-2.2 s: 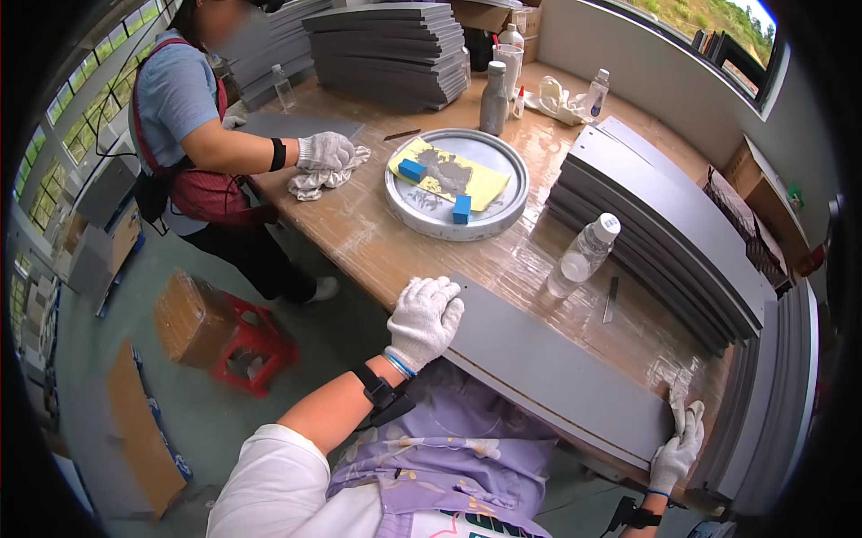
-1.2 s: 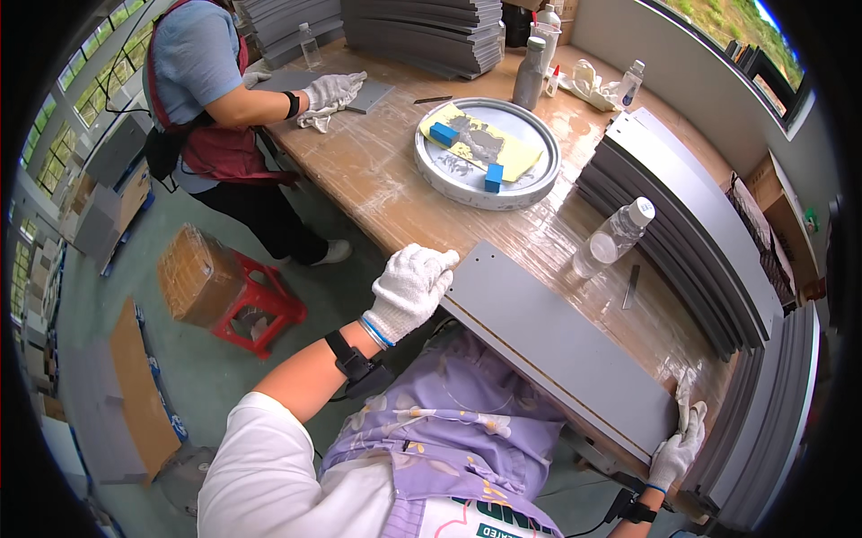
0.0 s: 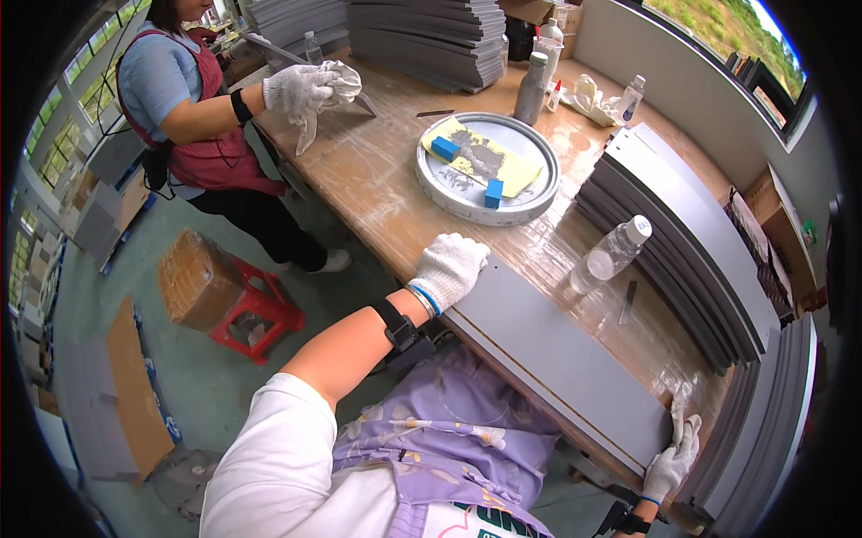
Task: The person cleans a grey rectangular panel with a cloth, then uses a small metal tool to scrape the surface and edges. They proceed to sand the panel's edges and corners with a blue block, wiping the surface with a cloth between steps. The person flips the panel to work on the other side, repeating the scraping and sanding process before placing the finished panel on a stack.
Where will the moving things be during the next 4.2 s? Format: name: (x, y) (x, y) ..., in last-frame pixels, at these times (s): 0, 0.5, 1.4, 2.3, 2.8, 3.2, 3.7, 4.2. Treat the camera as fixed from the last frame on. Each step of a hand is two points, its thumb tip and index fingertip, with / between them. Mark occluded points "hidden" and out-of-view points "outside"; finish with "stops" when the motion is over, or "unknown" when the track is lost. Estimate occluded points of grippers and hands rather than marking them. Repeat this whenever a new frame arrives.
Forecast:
left hand: (482, 261)/(477, 261) (473, 270)/(476, 266) (468, 269)/(473, 266) (475, 260)/(477, 260) (477, 260)/(476, 260) (471, 266)/(474, 262) (468, 269)/(471, 263) (481, 307)/(487, 307)

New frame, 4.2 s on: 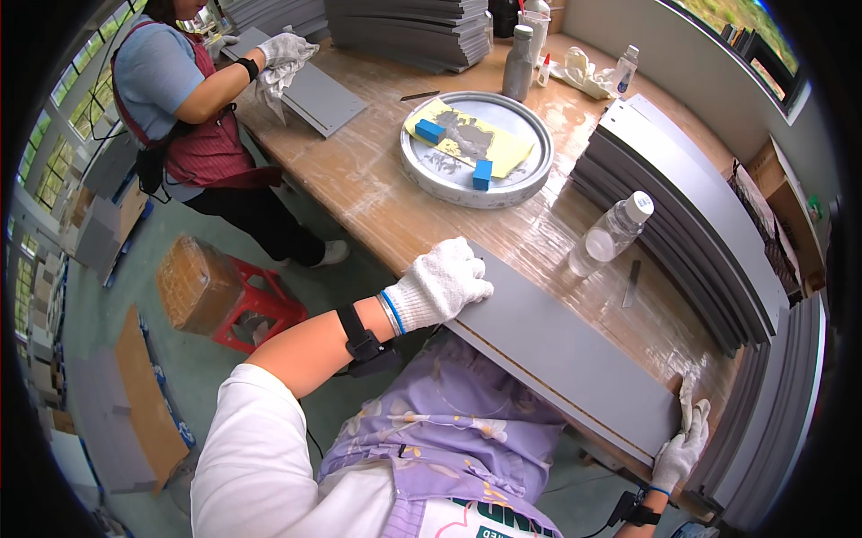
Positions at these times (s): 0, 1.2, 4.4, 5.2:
grey rectangular panel: (566, 351) (565, 353) (557, 327) (576, 353)
left hand: (475, 295)/(481, 295) (460, 297)/(464, 295) (500, 280)/(487, 242) (499, 280)/(486, 240)

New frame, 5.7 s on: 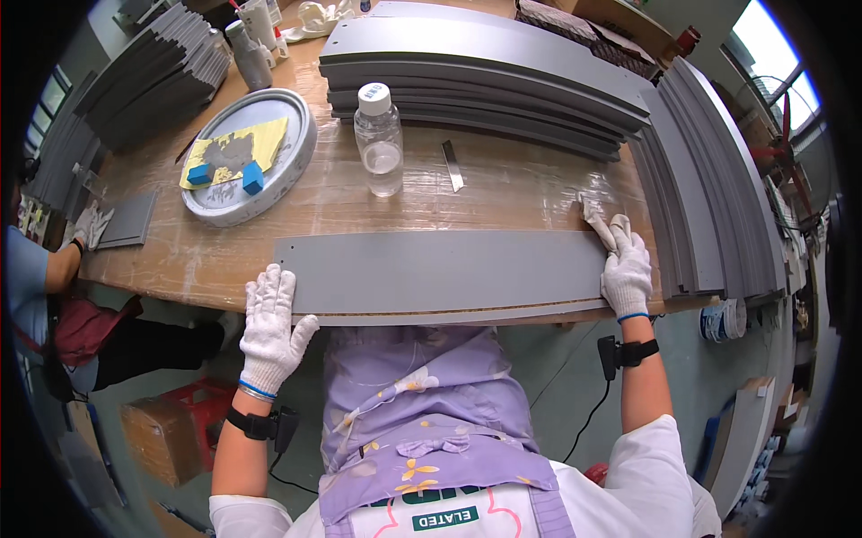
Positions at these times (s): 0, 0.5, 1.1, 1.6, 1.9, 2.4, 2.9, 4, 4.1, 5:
grey rectangular panel: (447, 276) (463, 273) (498, 276) (498, 276) (498, 276) (498, 276) (498, 276) (441, 282) (439, 282) hidden
stained off-white cloth: (595, 221) (376, 292) (651, 256) (630, 261) (629, 259) (629, 259) (641, 264) (570, 247) (539, 254) (549, 241)
clear plastic bottle with white cap: (380, 141) (380, 141) (378, 143) (470, 222) (489, 242) (478, 245) (354, 136) stops
left hand: (315, 319)/(285, 273) (294, 321)/(274, 279) (357, 168)/(307, 123) (427, 234)/(469, 185) (457, 249)/(496, 219) (447, 255)/(487, 221) (365, 154)/(339, 108) (365, 292)/(340, 247) (366, 293)/(340, 247) unknown
right hand: (615, 258)/(617, 228) (337, 334)/(319, 290) (650, 291)/(676, 251) (640, 293)/(643, 263) (639, 292)/(643, 261) (640, 293)/(644, 262) (655, 285)/(654, 258) (565, 255)/(577, 252) (533, 266)/(545, 255) (545, 259)/(554, 251)

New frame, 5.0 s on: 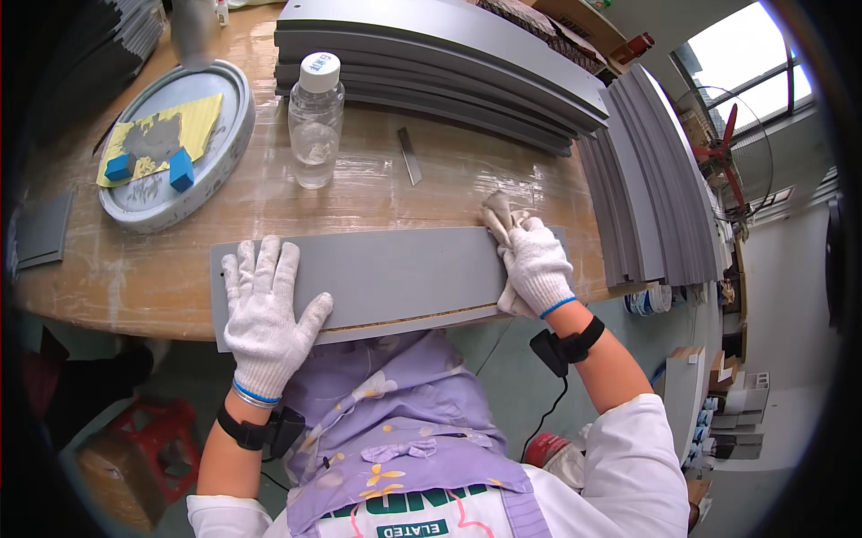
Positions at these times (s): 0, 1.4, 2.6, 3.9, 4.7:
grey rectangular panel: hidden (409, 280) (408, 268) (390, 273) (388, 271)
stained off-white cloth: (505, 235) (566, 266) (325, 253) (499, 188) (512, 190)
small metal scraper blade: (409, 156) (409, 156) (409, 156) (409, 156) (372, 193)
right hand: (501, 253)/(510, 245) (542, 265)/(551, 255) (315, 274)/(321, 260) (493, 175)/(500, 151) (374, 210)/(377, 202)

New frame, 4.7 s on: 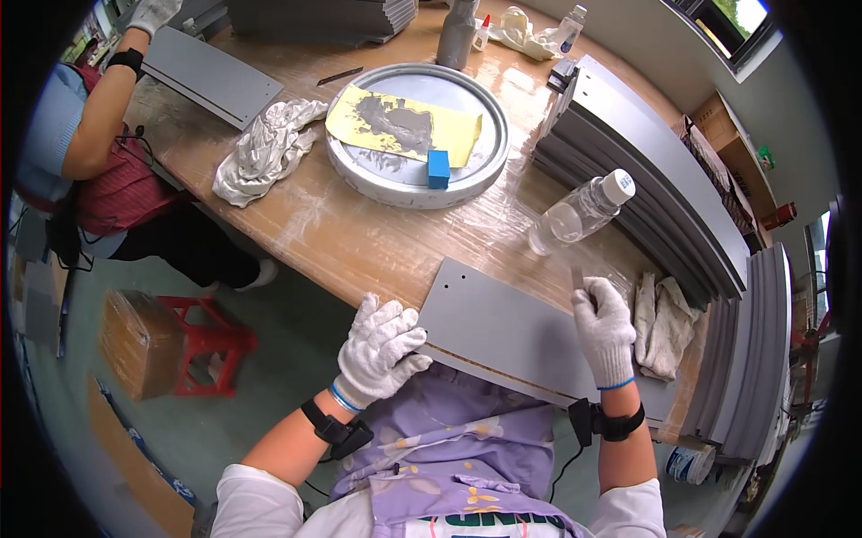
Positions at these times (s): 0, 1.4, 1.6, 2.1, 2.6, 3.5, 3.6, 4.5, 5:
grey rectangular panel: (539, 343) (564, 344) (560, 344) (555, 346) (555, 346) (555, 346) (555, 346) (545, 359) (528, 358)
small metal scraper blade: (579, 281) (439, 298) (452, 280) (449, 317) (431, 354) (550, 411) (567, 401) (663, 418) (693, 351)
left hand: (430, 361)/(423, 334) (429, 356)/(420, 337) (427, 354)/(408, 339) (375, 339)/(363, 330) (427, 371)/(402, 335) (516, 441)/(523, 421) (526, 439)/(539, 416) (534, 412)/(582, 383) (546, 417)/(586, 401)
right hand: (576, 296)/(579, 290) (467, 324)/(445, 295) (469, 318)/(453, 285) (464, 350)/(448, 321) (448, 380)/(434, 361) (548, 424)/(535, 411) (568, 413)/(555, 403) (660, 418)/(651, 419) (685, 362)/(680, 355)

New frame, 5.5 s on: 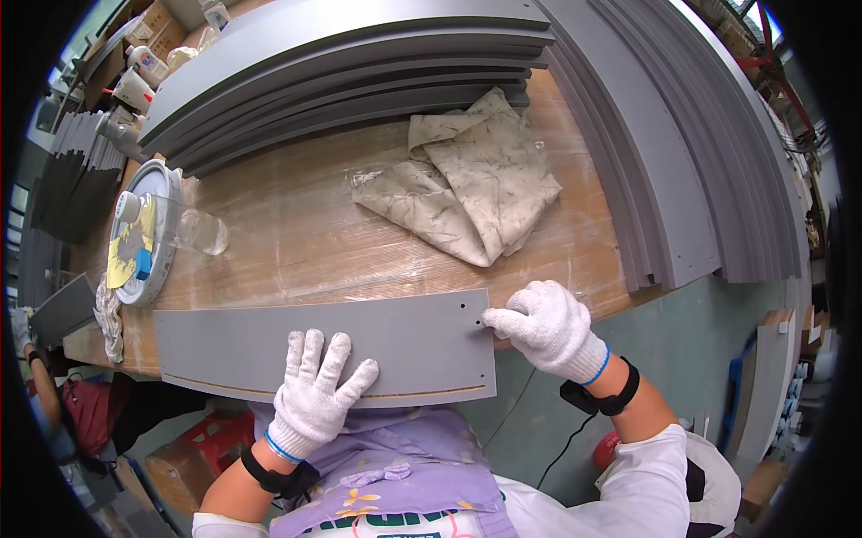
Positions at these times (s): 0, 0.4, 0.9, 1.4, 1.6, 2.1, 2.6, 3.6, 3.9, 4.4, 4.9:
small metal scraper blade: (480, 324) (482, 270) (480, 288) (471, 315) (473, 286) (480, 297) (475, 302) (535, 366) (553, 395) (582, 377) (489, 315)
left hand: (344, 390)/(370, 368) (344, 391)/(369, 375) (345, 390)/(369, 374) (345, 392)/(372, 372) (345, 391)/(372, 371) (345, 392)/(372, 372) (344, 389)/(371, 371) (530, 397)/(551, 329) (536, 381)/(555, 334) (494, 442)/(520, 427) (376, 337)/(354, 272)
right hand: (509, 331)/(496, 320) (506, 295)/(491, 282) (513, 297)/(491, 282) (507, 316)/(489, 303) (507, 297)/(489, 282) (512, 303)/(492, 290) (508, 305)/(491, 296) (545, 358)/(517, 370) (565, 387)/(538, 395) (593, 375)/(571, 374) (516, 329)/(498, 315)

